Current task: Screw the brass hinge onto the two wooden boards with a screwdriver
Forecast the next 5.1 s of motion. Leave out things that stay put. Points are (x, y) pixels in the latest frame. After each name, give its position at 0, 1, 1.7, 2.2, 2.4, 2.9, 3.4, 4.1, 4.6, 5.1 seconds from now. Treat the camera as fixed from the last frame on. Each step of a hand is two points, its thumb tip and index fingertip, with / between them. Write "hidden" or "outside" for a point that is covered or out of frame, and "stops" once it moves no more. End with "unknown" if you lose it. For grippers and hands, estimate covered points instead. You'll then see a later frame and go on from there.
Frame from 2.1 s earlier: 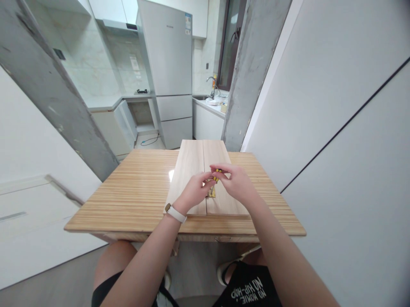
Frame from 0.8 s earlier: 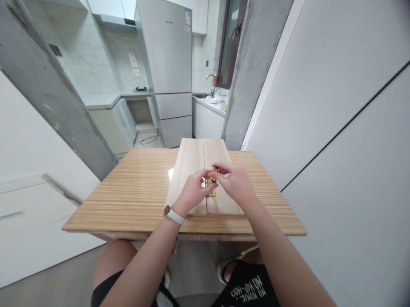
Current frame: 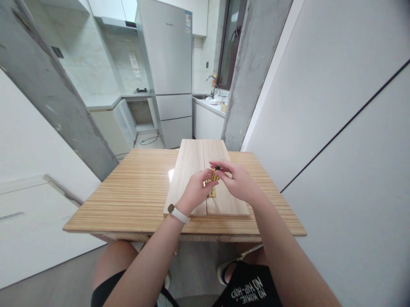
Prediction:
right hand: (216, 171)/(208, 164) (214, 170)/(211, 165) (215, 174)/(210, 170) (210, 173)/(212, 169) (208, 173)/(213, 171) (215, 175)/(206, 172) (208, 176)/(206, 171) (215, 174)/(206, 169) (212, 177)/(209, 172) (211, 173)/(216, 175)

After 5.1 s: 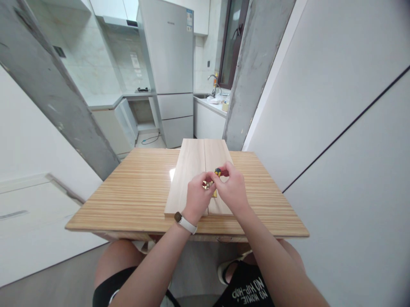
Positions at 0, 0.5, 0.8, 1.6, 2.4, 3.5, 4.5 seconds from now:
right hand: (213, 173)/(217, 175) (216, 174)/(209, 169) (217, 174)/(210, 172) (219, 174)/(216, 166) (205, 162)/(219, 177) (197, 170)/(213, 182) (204, 166)/(214, 183)

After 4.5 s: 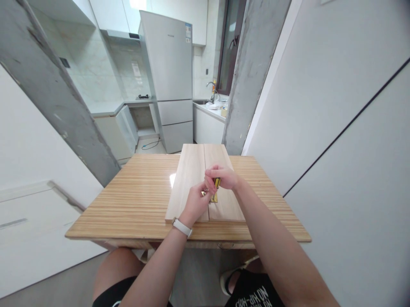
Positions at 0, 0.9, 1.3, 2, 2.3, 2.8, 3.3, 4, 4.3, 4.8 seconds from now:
right hand: (205, 172)/(215, 188) (203, 165)/(209, 182) (196, 174)/(213, 185) (196, 170)/(205, 185) (197, 177)/(214, 186) (210, 162)/(214, 181) (201, 174)/(211, 188) (220, 165)/(217, 183) (201, 170)/(208, 185) (204, 161)/(212, 178)

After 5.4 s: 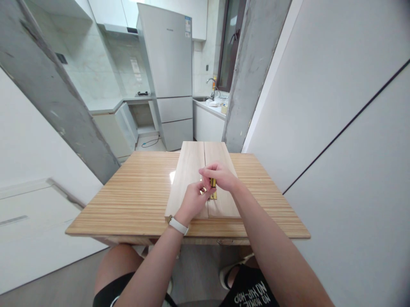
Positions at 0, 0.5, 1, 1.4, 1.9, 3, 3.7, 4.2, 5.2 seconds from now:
yellow and black screwdriver: (213, 183) (213, 184) (213, 185) (209, 183) (206, 182) (267, 204) (278, 213) stops
two wooden boards joined by a brass hinge: (206, 175) (206, 175) (206, 175) (206, 175) (206, 175) (206, 175) (206, 176) (207, 174) (209, 148)
left hand: (214, 189)/(213, 192) (213, 189)/(218, 189) (213, 188)/(213, 191) (210, 190)/(215, 189) (208, 192)/(212, 192) (175, 187)/(173, 182) (179, 181)/(176, 182) (186, 179)/(182, 181) (179, 174)/(174, 164)
right hand: (199, 172)/(209, 187) (209, 158)/(213, 176) (199, 172)/(211, 186) (207, 158)/(212, 176) (198, 180)/(202, 178) (271, 207)/(276, 212) (231, 181)/(239, 182) (231, 180)/(234, 183) (239, 172)/(242, 162)

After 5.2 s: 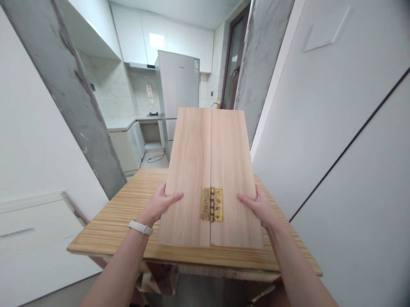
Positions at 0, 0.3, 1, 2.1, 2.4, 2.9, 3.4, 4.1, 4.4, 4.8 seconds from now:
two wooden boards joined by a brass hinge: (211, 171) (214, 159) (223, 149) (217, 159) (218, 151) (219, 152) (219, 162) (216, 153) (219, 151) (218, 163)
left hand: (183, 193)/(179, 183) (183, 188)/(177, 174) (198, 188)/(191, 183) (185, 189)/(178, 174) (195, 188)/(190, 183) (190, 187)/(183, 176) (182, 192)/(177, 177) (196, 189)/(191, 184) (197, 188)/(193, 185) (189, 188)/(177, 168)
right hand: (240, 194)/(243, 184) (244, 191)/(251, 179) (237, 190)/(245, 190) (246, 193)/(252, 182) (233, 190)/(240, 189) (241, 190)/(250, 186) (253, 197)/(257, 183) (232, 191)/(238, 189) (231, 190)/(237, 189) (246, 191)/(253, 182)

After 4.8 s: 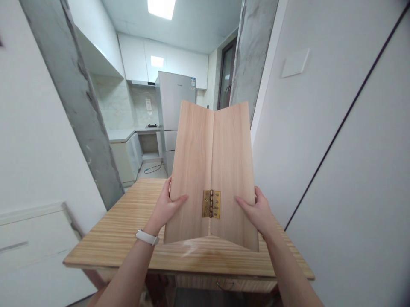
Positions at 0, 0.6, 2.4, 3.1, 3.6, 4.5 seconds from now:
yellow and black screwdriver: (267, 240) (267, 240) (267, 240) (225, 217) (221, 220) (221, 220)
two wooden boards joined by a brass hinge: (212, 171) (208, 197) (203, 213) (203, 214) (203, 214) (219, 214)
left hand: (186, 195)/(175, 176) (184, 208)/(177, 192) unknown
right hand: (238, 197)/(244, 189) (234, 210)/(234, 206) (236, 218)/(242, 214) (229, 221)/(226, 217) (228, 225)/(229, 221) (253, 228)/(249, 230)

